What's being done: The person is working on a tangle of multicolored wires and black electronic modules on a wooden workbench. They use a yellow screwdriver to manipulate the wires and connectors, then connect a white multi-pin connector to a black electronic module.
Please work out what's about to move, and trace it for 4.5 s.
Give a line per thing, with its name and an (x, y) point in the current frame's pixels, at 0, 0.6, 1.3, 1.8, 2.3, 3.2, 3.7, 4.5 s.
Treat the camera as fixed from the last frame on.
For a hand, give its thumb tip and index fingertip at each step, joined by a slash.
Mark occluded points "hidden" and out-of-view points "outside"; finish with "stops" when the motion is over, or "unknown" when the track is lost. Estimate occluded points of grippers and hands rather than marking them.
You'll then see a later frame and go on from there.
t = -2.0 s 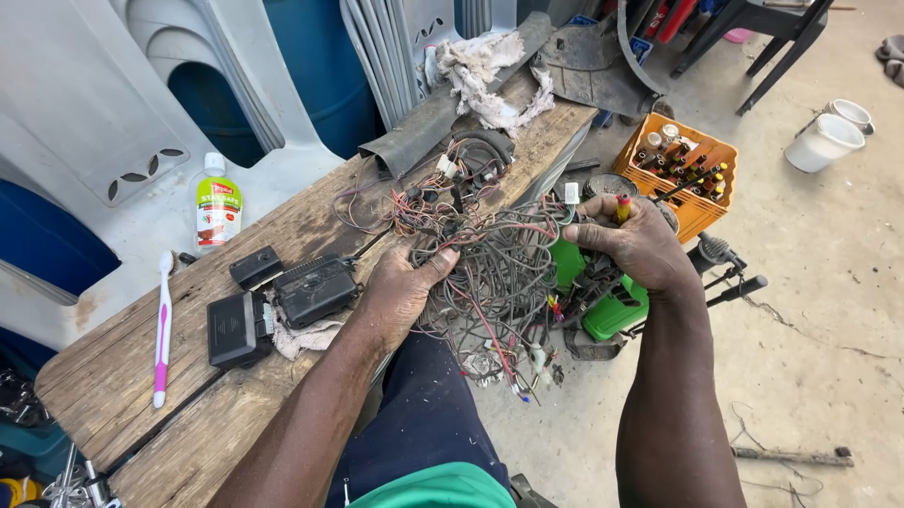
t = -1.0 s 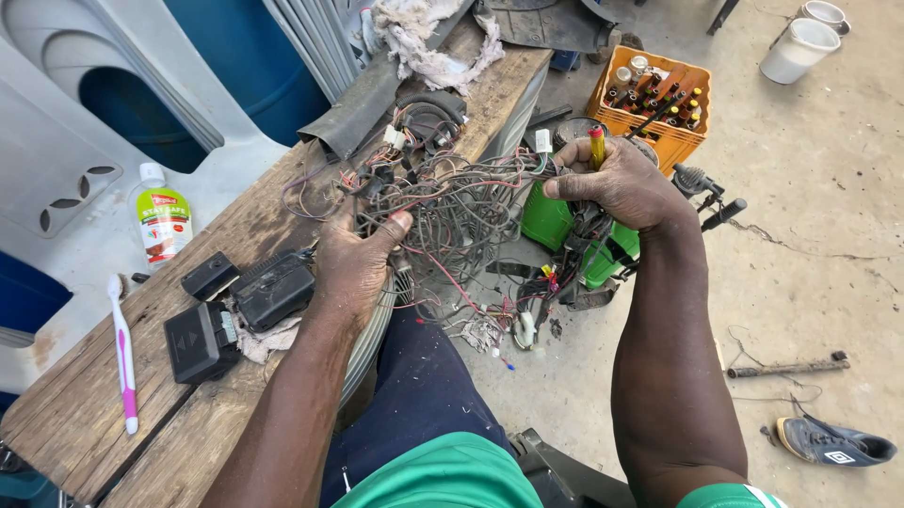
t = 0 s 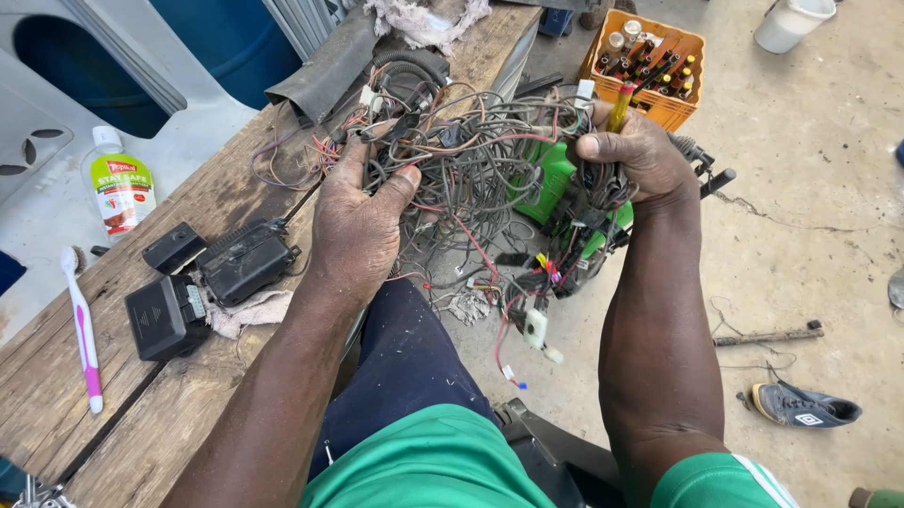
tangled bundle of black wires: (473, 169) (491, 159) (512, 157) (465, 196) hidden hidden hidden (486, 268)
yellow screwdriver with red cap: (620, 109) (591, 101) (593, 188) (502, 294) (522, 284) hidden hidden (551, 77)
red and yellow wire harness with blue fuse: hidden (514, 295) (514, 295) (496, 304) (526, 278) (684, 157) (550, 256) (387, 166)
left hand: (425, 165)/(403, 124) (523, 237)/(462, 144) (506, 148)/(459, 121) (498, 166)/(472, 145) unknown
right hand: (573, 147)/(563, 121) (521, 121)/(564, 131) (576, 185)/(570, 196) (500, 300)/(502, 300) (522, 286)/(521, 286) outside outside (525, 71)/(487, 49)

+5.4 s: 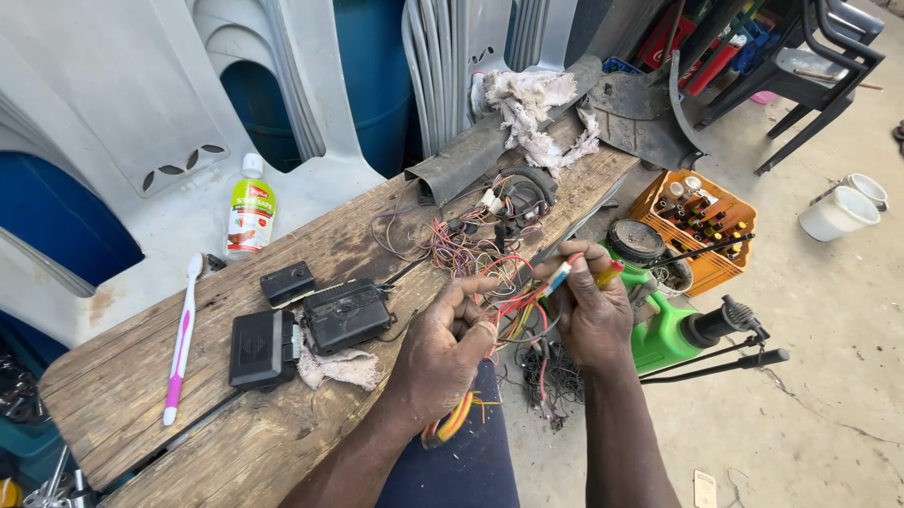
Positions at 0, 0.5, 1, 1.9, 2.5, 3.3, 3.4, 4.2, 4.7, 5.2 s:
yellow screwdriver with red cap: (609, 275) (609, 271) (561, 286) (536, 280) (479, 301) (367, 236) (359, 244) (364, 252) stops
red and yellow wire harness with blue fuse: (511, 313) (512, 301) (485, 315) (432, 326) (405, 355) (282, 335) (291, 337) (308, 391) (311, 383) (320, 373)
teal toolbox with hinged lid: (28, 452) (28, 452) (28, 452) (28, 452) (28, 452) (28, 452) (28, 452) (28, 452) outside outside
left hand: (488, 326)/(500, 286) (478, 327)/(482, 313) (459, 305)/(460, 299) (386, 292)/(385, 284) (365, 325)/(360, 311) (210, 322)/(200, 308) (228, 322)/(222, 300) outside outside outside
right hand: (578, 258)/(561, 251) (573, 258)/(558, 252) (497, 288)/(507, 275) (504, 289)/(499, 278) (455, 303)/(427, 323) (372, 249)/(363, 214) (376, 247)/(363, 222) (304, 310)/(293, 306) (321, 297)/(312, 314) (333, 290)/(323, 286)

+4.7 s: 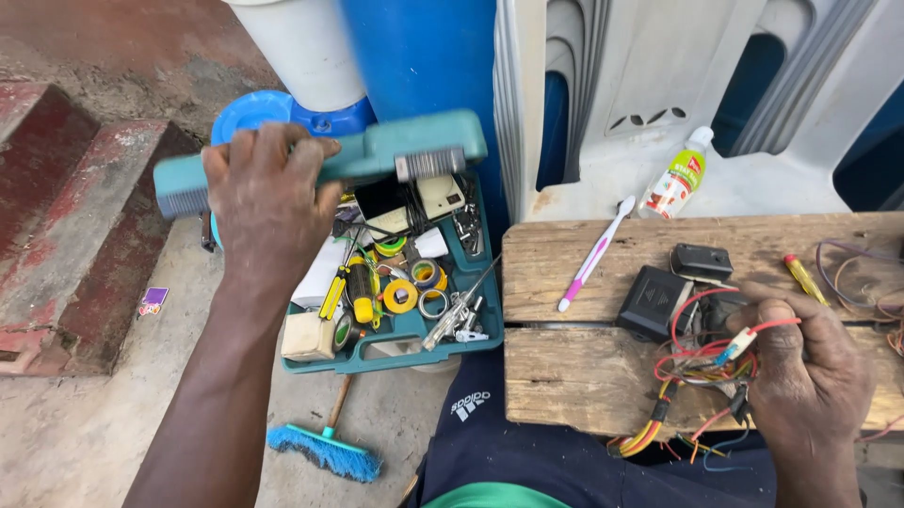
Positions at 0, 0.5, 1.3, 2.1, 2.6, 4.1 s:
red and yellow wire harness with blue fuse: (702, 367) (703, 362) (712, 363) (724, 366) (728, 377) (723, 367)
teal toolbox with hinged lid: (360, 219) (367, 179) (386, 185) stops
cream and black device wrapped in cord: (412, 205) (412, 205) (418, 188) (440, 186) (441, 205) (441, 205)
left hand: (331, 180)/(324, 146) (333, 44)/(323, 14) (417, 226)/(403, 157) (434, 217)/(436, 152) (380, 209)/(375, 178) (707, 344)/(706, 328)
right hand: (776, 302)/(744, 309) (783, 301)/(762, 290) (808, 307)/(787, 303) (826, 319)/(791, 312) (800, 346)/(786, 334) (775, 341)/(773, 329)

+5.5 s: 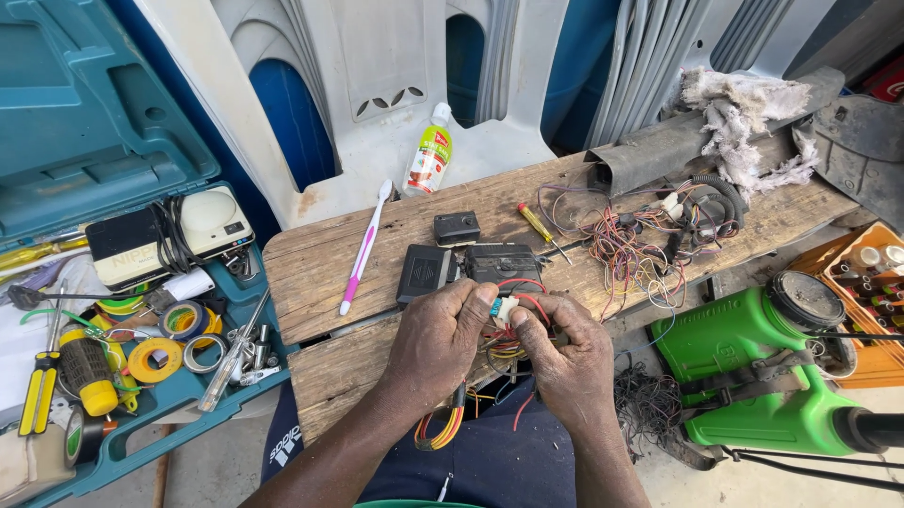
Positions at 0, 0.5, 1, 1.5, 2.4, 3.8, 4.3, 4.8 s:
red and yellow wire harness with blue fuse: (504, 339) (509, 340) (509, 338) (511, 341) (504, 341) (586, 343) (622, 335) (640, 333)
left hand: (492, 291)/(480, 324) (491, 296)/(503, 314) (503, 315)/(497, 313) (493, 309)/(509, 302) (512, 320)/(507, 317) (523, 348)/(544, 347) (549, 413)/(553, 343) (537, 388)/(555, 351)
right hand: (518, 315)/(513, 310) (534, 306)/(520, 299) (520, 322)/(521, 298) (522, 323)/(516, 321) (506, 333)/(516, 321) (648, 308)/(635, 309) (699, 309)/(679, 312) (708, 311)/(693, 309)

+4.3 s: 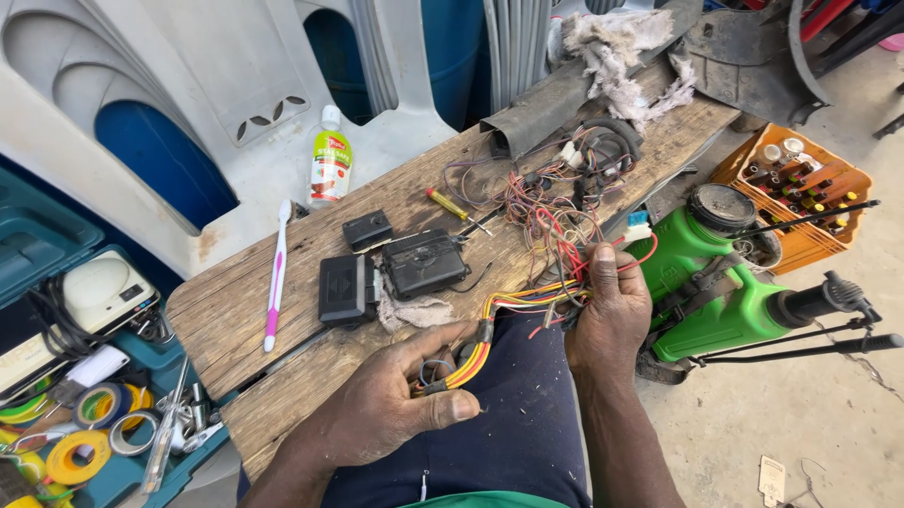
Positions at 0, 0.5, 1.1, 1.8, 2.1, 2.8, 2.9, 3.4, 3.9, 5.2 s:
red and yellow wire harness with blue fuse: (537, 296) (551, 290) (452, 397) (450, 422) (451, 427) (452, 423) (458, 418) (462, 417) (466, 418) (459, 426)
left hand: (471, 396)/(475, 322) (461, 373)/(481, 328) (429, 348)/(419, 354) (432, 356)/(422, 387) (426, 357)/(425, 398) (388, 331)/(406, 368) (393, 330)/(414, 367) (414, 336)/(440, 356) (418, 334)/(456, 343) (440, 341)/(456, 375)
right hand: (605, 251)/(589, 258) (612, 251)/(600, 251) (448, 353)/(458, 367) (442, 367)/(451, 406) (443, 367)/(454, 408) (486, 338)/(478, 379) (490, 334)/(480, 375) (494, 328)/(478, 370) (500, 328)/(482, 367) (477, 338)/(471, 383)

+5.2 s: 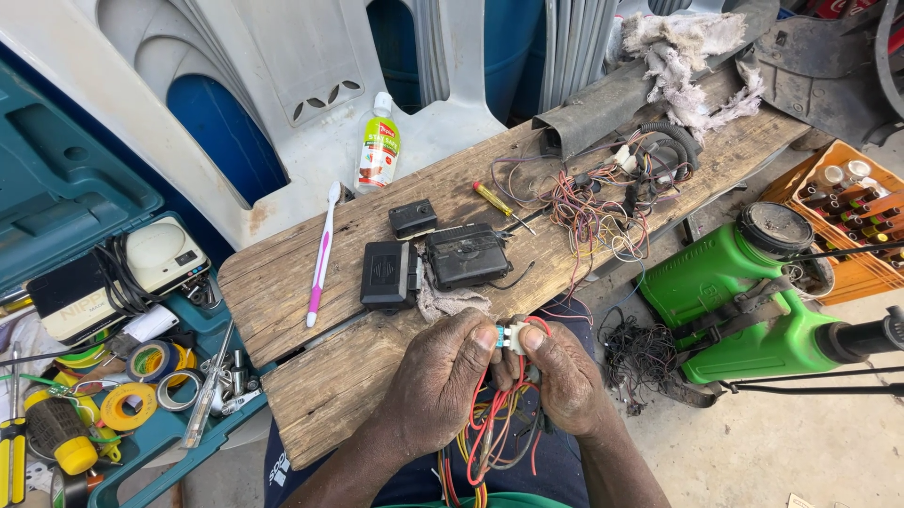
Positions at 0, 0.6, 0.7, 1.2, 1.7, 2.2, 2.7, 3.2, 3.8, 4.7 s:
red and yellow wire harness with blue fuse: (494, 416) (491, 417) (488, 417) (502, 417) (665, 344) (664, 326) (664, 311) (664, 311) (664, 311) hidden
black module with multicolored wire tangle: (624, 181) (624, 181) (624, 181) (624, 181) (624, 181) (624, 181) (627, 175) (607, 171) (648, 195) (559, 262)
left hand: (491, 328)/(500, 364) (480, 328)/(493, 378) (483, 329)/(503, 382) (505, 346)/(510, 393) (500, 343)/(491, 394) (513, 369)/(485, 390) (500, 354)/(481, 377) (503, 352)/(480, 376) (495, 363)/(476, 382) (535, 292)/(532, 272)
right hand: (524, 330)/(511, 374) (517, 338)/(508, 385) (518, 339)/(504, 385) (534, 355)/(512, 406) (769, 269)/(724, 323) (678, 171)/(693, 156) (684, 207)/(677, 205) (613, 143)/(643, 132) (682, 192)/(708, 153) (573, 283)/(588, 252)

